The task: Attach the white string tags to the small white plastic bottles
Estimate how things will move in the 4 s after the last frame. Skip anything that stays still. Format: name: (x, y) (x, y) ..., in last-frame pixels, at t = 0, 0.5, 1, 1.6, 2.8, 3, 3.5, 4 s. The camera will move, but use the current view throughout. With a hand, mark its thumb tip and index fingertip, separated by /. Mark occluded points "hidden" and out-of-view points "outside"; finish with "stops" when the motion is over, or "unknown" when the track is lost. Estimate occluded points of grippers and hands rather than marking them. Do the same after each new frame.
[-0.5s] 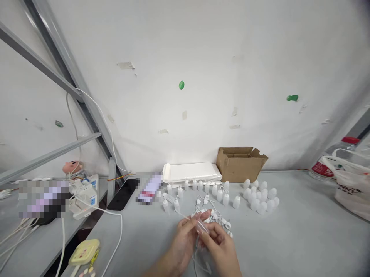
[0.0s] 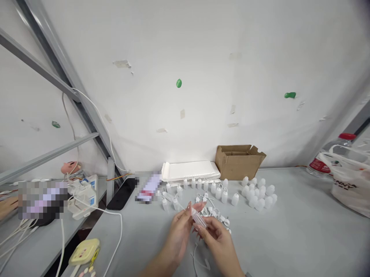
left hand: (191, 204)/(201, 205) (199, 210)/(204, 211) (196, 208)/(205, 211) (192, 207)/(195, 198) (198, 211)/(202, 208) (193, 207)/(202, 208) (198, 210)/(203, 210) (192, 208)/(197, 216)
right hand: (197, 225)/(195, 224) (200, 227)/(199, 225) (200, 222)/(198, 229) (199, 224)/(197, 224) (204, 228)/(201, 216) (203, 228)/(200, 217) (204, 227)/(200, 218) (200, 232)/(196, 222)

